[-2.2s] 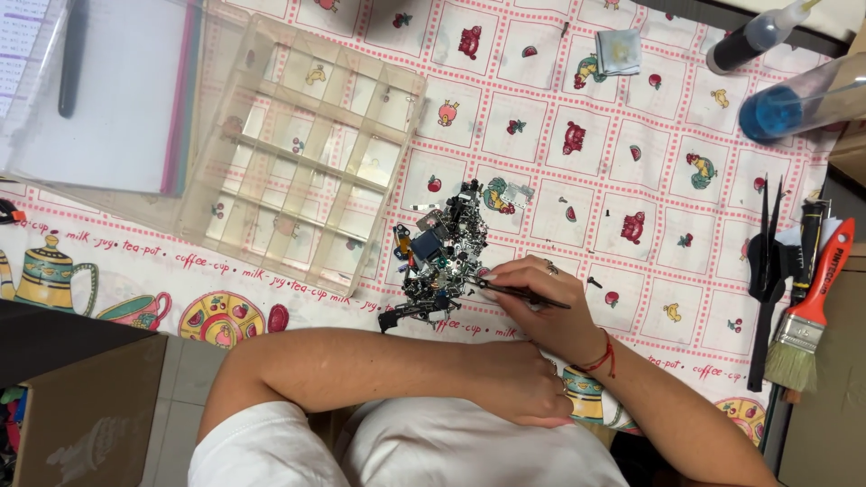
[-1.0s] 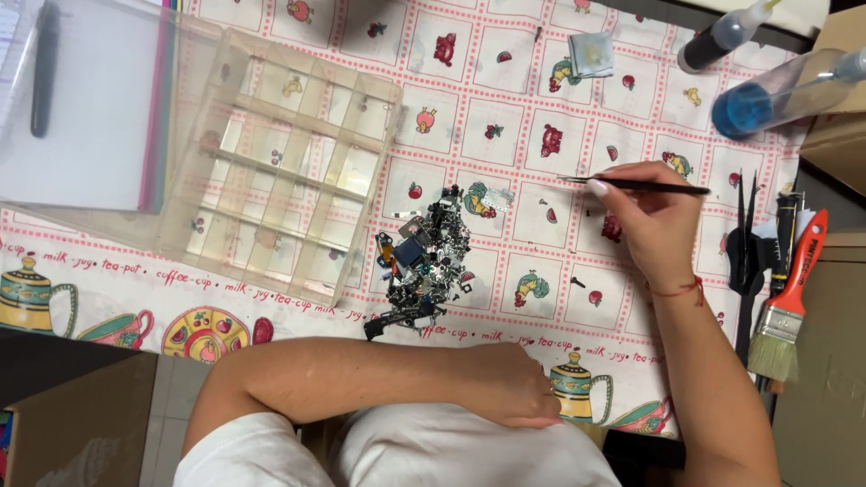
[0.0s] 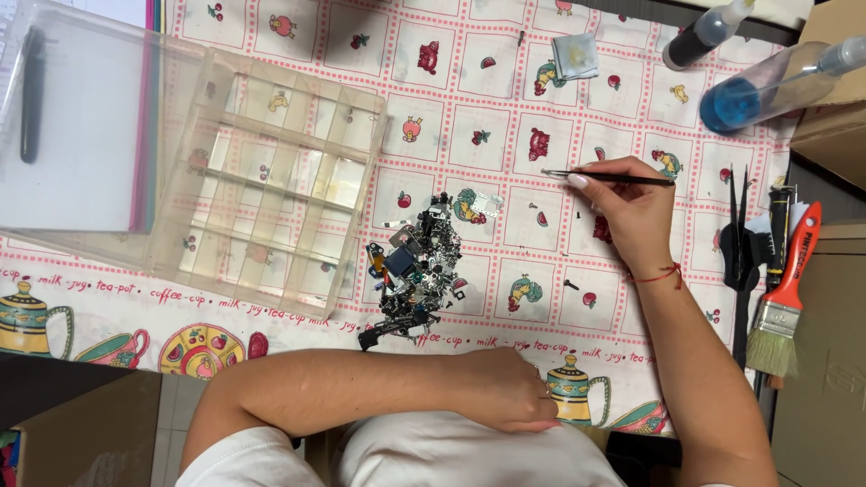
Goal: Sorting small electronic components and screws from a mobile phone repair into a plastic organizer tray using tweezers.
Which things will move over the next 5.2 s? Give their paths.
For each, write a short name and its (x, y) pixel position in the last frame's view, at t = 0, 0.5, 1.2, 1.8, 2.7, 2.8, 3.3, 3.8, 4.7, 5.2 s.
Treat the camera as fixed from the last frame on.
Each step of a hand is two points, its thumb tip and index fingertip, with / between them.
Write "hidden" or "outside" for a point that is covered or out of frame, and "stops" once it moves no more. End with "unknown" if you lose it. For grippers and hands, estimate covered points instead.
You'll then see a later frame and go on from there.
black tweezers: (610, 177) (626, 183) (631, 184) (648, 178) (516, 278) (514, 269) (514, 256) (508, 251) (513, 246) (517, 246)
tiny dark component: (545, 172) (558, 189) (566, 191) stops
right hand: (575, 180)/(585, 170) (587, 189)/(596, 181) (595, 191)/(605, 182) (610, 183)/(621, 176) (485, 277)/(486, 268) (491, 272)/(492, 263) (485, 259)/(487, 252) (482, 254)/(481, 245) (491, 249)/(489, 237) (488, 247)/(491, 237)

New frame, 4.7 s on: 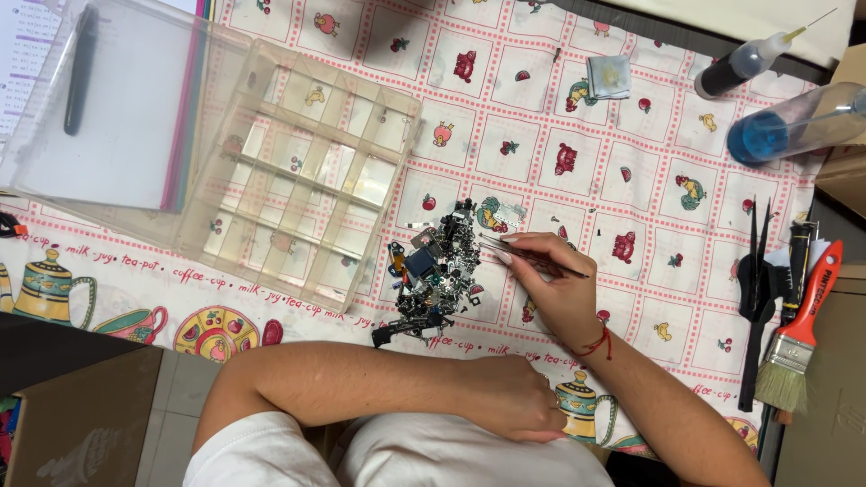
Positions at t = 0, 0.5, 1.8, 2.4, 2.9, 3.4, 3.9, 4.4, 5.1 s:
black tweezers: (533, 257) (537, 257) (538, 265) (660, 289) (625, 298) (602, 306) (607, 304) stops
right hand: (511, 258)/(510, 246) (508, 255)/(512, 246) (519, 264)/(521, 257) (622, 280)/(636, 275) (589, 295)/(596, 289) (574, 304)/(577, 300) (576, 309)/(580, 299) stops

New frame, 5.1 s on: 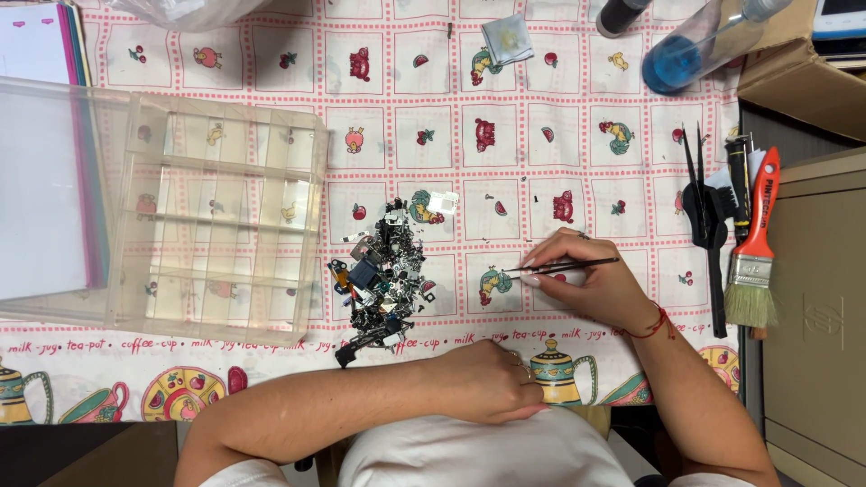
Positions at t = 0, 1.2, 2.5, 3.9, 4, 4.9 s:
black tweezers: (560, 265) (550, 290) (474, 315) (470, 295) (477, 292) (489, 263)
right hand: (530, 280)/(532, 270) (530, 293)/(526, 288) (450, 319)/(445, 308) (441, 304)/(441, 295) (446, 299)/(447, 293) (458, 272)/(463, 270)

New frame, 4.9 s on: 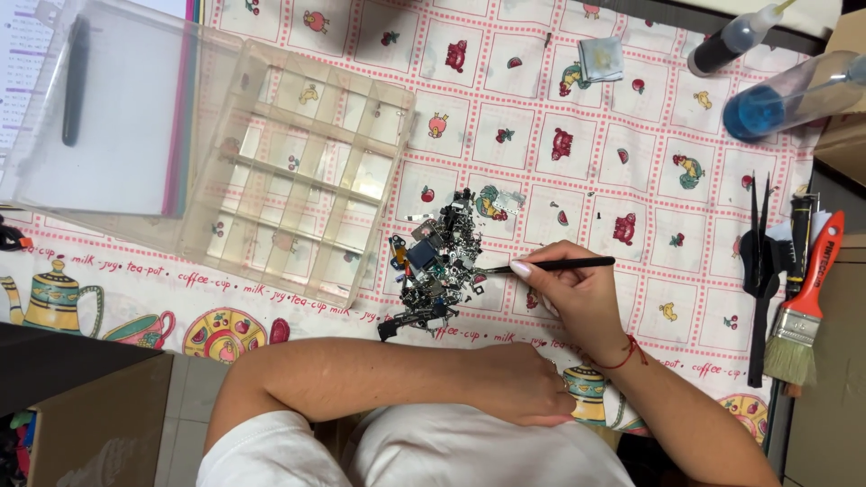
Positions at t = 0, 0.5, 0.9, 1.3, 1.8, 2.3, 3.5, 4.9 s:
black tweezers: (552, 265) (555, 265) (555, 265) (557, 300) (558, 317) (551, 330) (623, 338) (703, 328)
small metal component: hidden hidden (489, 263) (508, 259) (515, 264) (516, 273) (588, 265) (645, 286)
right hand: (519, 268)/(524, 267) (523, 260)/(531, 267) (522, 262)/(532, 268) (541, 291)/(549, 287) (546, 304)/(554, 302) (544, 316)/(552, 322) (609, 317)/(610, 315) (679, 308)/(683, 311)

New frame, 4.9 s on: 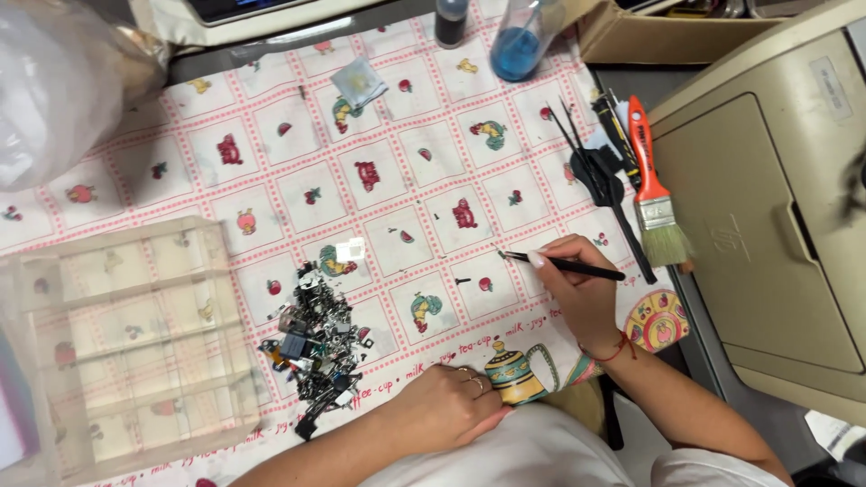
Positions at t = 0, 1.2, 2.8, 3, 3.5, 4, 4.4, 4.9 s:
black tweezers: (566, 265) (567, 350) (478, 353) (393, 346) (350, 354) (364, 345) (344, 358) (361, 339)
right hand: (539, 258)/(543, 259) (545, 339)/(551, 333) (445, 352)/(449, 335) (370, 362)/(365, 344) (328, 360)/(311, 353) (335, 353)/(327, 348) (326, 363)/(317, 357) (338, 344)/(329, 338)

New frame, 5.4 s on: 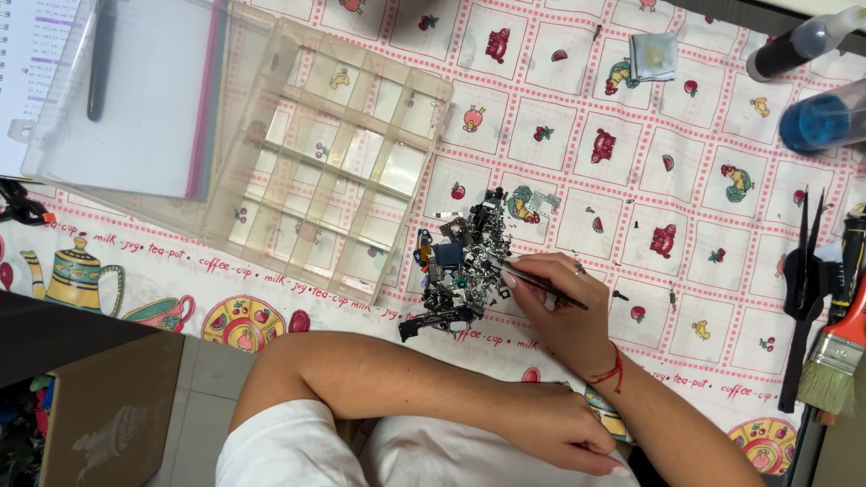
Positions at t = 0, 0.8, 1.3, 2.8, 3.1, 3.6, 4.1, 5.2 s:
black tweezers: (541, 285) (547, 285) (535, 288) (656, 279) (661, 263) (654, 255) (683, 249) (655, 254)
tiny silver screw: hidden hidden hidden (626, 218) (609, 215) (591, 218) stops
right hand: (510, 278)/(515, 269) (516, 276)/(518, 269) (508, 281)/(509, 272) (643, 264)/(637, 256) (640, 252)/(642, 248) (628, 248)/(631, 238) (648, 235)/(660, 226) (625, 247)/(633, 235)

